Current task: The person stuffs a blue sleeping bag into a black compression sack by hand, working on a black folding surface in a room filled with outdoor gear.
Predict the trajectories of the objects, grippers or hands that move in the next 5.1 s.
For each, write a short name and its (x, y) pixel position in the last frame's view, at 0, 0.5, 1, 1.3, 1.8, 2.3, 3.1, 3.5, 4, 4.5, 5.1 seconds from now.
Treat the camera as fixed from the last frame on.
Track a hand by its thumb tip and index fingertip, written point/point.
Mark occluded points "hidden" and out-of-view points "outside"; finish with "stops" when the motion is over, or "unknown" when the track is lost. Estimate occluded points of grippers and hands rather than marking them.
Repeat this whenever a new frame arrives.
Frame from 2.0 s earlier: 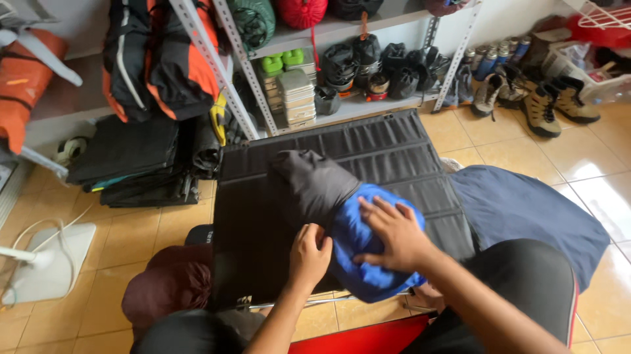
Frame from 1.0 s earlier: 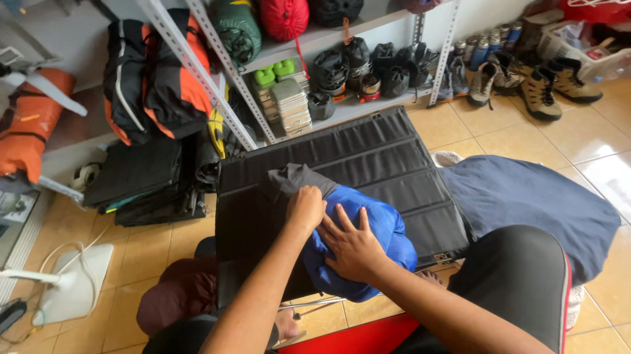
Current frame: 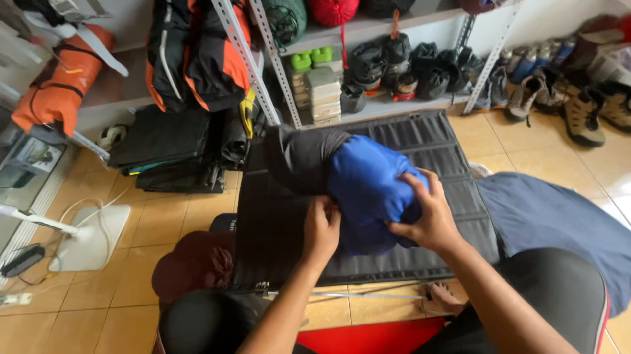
blue sleeping bag: (375, 195) (367, 210) (375, 212) (376, 216) (375, 221) (373, 227) (373, 201) (379, 202) (382, 209) (365, 221) (375, 217)
black compression sack: (304, 161) (307, 171) (309, 173) (308, 182) (306, 182) (307, 189) (312, 174) (310, 170) (306, 187) (297, 183) (297, 183)
left hand: (334, 209)/(332, 204) (324, 192)/(321, 186) (331, 201)/(328, 201) (337, 221)/(333, 217) (337, 196)/(332, 199) (345, 205)/(343, 206) (326, 211)/(323, 213) (327, 202)/(323, 194) (339, 232)/(334, 229) (317, 220)/(339, 227) (345, 219)/(352, 214)
right hand: (389, 229)/(401, 176) (367, 239)/(379, 204) (349, 229)/(340, 204) (346, 234)/(343, 216) (352, 226)/(346, 201) (343, 243)/(341, 230) (385, 248)/(392, 203) (351, 222)/(345, 183) (345, 239)/(346, 228) (348, 234)/(351, 192) (355, 217)/(386, 157)

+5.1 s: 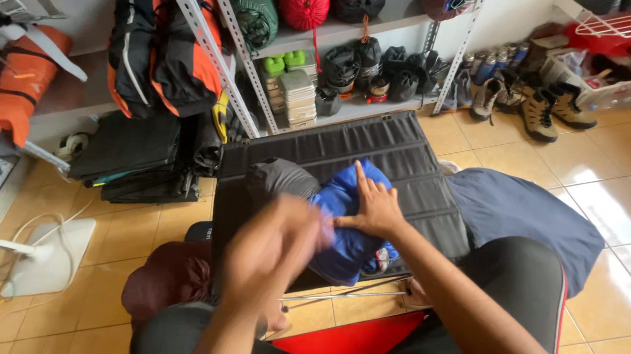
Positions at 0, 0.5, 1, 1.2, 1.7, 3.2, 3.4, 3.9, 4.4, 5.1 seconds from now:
blue sleeping bag: (351, 222) (341, 239) (345, 246) (343, 245) (348, 242) (353, 213) (356, 214) (355, 226) (354, 228) (351, 249)
black compression sack: (282, 185) (279, 196) (276, 204) (275, 207) (274, 201) (282, 179) (285, 179) (292, 175) (277, 191) (283, 200)
left hand: (320, 226)/(327, 221) (298, 230)/(294, 222) (299, 251)/(297, 247) (306, 256)/(302, 251) (313, 238)/(308, 237) (311, 227)/(308, 225) (313, 215)/(310, 211) (317, 209)/(314, 205) (317, 225)/(311, 222) (330, 224)/(328, 222)
right hand: (332, 224)/(359, 163) (324, 241)/(318, 209) (315, 254)/(310, 240) (315, 253)/(316, 242) (350, 232)/(355, 199) (326, 205)/(323, 204) (334, 205)/(327, 181) (339, 225)/(334, 210) (324, 231)/(320, 219) (335, 244)/(328, 224)

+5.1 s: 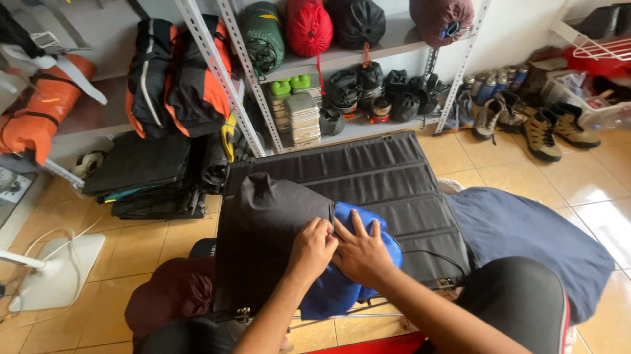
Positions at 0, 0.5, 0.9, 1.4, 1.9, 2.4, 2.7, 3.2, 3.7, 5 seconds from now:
blue sleeping bag: (351, 262) (343, 254) (346, 222) (350, 225) (358, 227) (347, 240) (348, 244) (352, 246) (346, 242) (338, 247)
black compression sack: (284, 212) (274, 213) (288, 191) (293, 188) (296, 189) (280, 207) (280, 208) (282, 208) (279, 209) (279, 204)
left hand: (331, 237)/(329, 234) (309, 246)/(309, 241) (310, 234)/(310, 235) (308, 217)/(307, 213) (323, 224)/(318, 222) (309, 250)/(305, 252) (312, 238)/(306, 235) (318, 236)/(317, 234) (306, 246)/(306, 240) (304, 232)/(292, 212)
right hand: (335, 257)/(329, 237) (353, 236)/(357, 214) (346, 245)/(348, 207) (323, 243)/(323, 213) (336, 251)/(331, 225) (333, 238)/(328, 199) (330, 257)/(324, 222) (314, 252)/(312, 231) (351, 227)/(360, 203) (321, 261)/(324, 215)

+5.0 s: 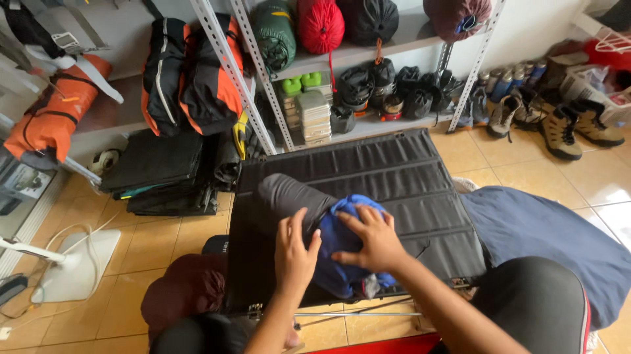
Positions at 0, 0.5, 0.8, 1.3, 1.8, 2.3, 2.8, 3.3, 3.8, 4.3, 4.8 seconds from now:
blue sleeping bag: (351, 246) (347, 256) (354, 254) (339, 261) (329, 271) (371, 222) (375, 225) (362, 229) (361, 247) (348, 235) (339, 250)
black compression sack: (292, 203) (286, 211) (286, 215) (279, 214) (273, 214) (306, 181) (310, 192) (295, 203) (301, 203) (298, 198) (293, 199)
left hand: (317, 231)/(306, 210) (317, 232)/(312, 228) (324, 242)/(322, 239) (313, 233)/(308, 228) (313, 217)/(313, 222) (324, 220)/(323, 209) (333, 232)/(329, 227) (328, 241)/(324, 238) (326, 235)/(325, 224) (366, 233)/(363, 228) (324, 216)/(320, 211)
right hand: (334, 260)/(337, 214) (332, 266)/(327, 243) (328, 266)/(320, 242) (335, 252)/(333, 234) (335, 267)/(334, 260) (350, 254)/(343, 207) (343, 263)/(343, 236) (349, 215)/(345, 186) (344, 245)/(343, 225) (327, 233)/(325, 215) (339, 250)/(346, 199)

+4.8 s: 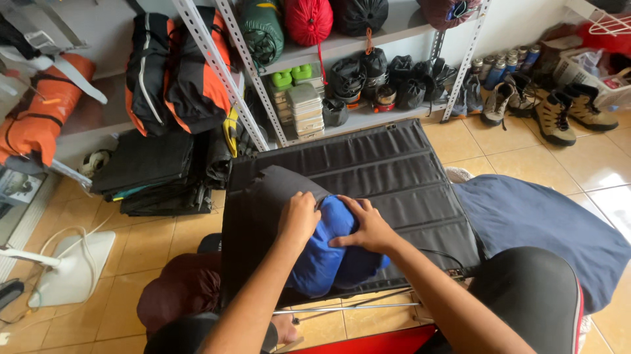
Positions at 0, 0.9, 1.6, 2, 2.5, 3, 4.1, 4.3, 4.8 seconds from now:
blue sleeping bag: (331, 248) (330, 264) (356, 228) (357, 229) (356, 235) (349, 241) (356, 224) (358, 225) (350, 224)
black compression sack: (284, 197) (282, 206) (309, 183) (312, 180) (302, 190) (298, 196) (308, 184) (310, 184) (292, 198)
left hand: (316, 213)/(312, 208) (308, 239)/(307, 234) (317, 221)/(315, 215) (319, 216)/(318, 211) (316, 243)/(312, 240) (320, 228)/(316, 223) (321, 236)/(317, 237) (327, 229)/(322, 233) (324, 241)/(317, 245)
right hand: (331, 248)/(338, 196) (348, 227)/(350, 225) (336, 255)/(333, 216) (344, 248)/(333, 220) (329, 253)/(329, 235) (336, 256)/(333, 229) (346, 243)/(338, 210) (343, 247)/(333, 222) (343, 243)/(356, 186)

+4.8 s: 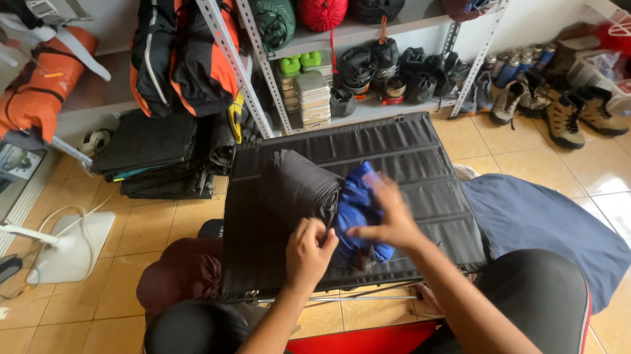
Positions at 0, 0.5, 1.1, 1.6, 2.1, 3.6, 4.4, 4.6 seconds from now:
blue sleeping bag: (359, 216) (339, 241) (330, 247) (326, 253) (340, 248) (354, 222) (326, 231) (323, 226)
black compression sack: (300, 187) (283, 200) (274, 201) (275, 201) (278, 202) (305, 173) (297, 170) (288, 173)
left hand: (331, 232)/(323, 236) (306, 229)/(311, 230) (307, 238)/(303, 232) (309, 240)/(307, 238) (312, 225)/(316, 221) (322, 230)/(316, 226) (296, 230)/(293, 224) (294, 225)/(289, 223)
right hand: (351, 235)/(367, 179) (330, 273)/(329, 251) (328, 274)/(327, 213) (334, 284)/(324, 253) (336, 250)/(339, 202) (340, 251)/(336, 201) (322, 217)/(339, 198) (330, 219)/(334, 188)

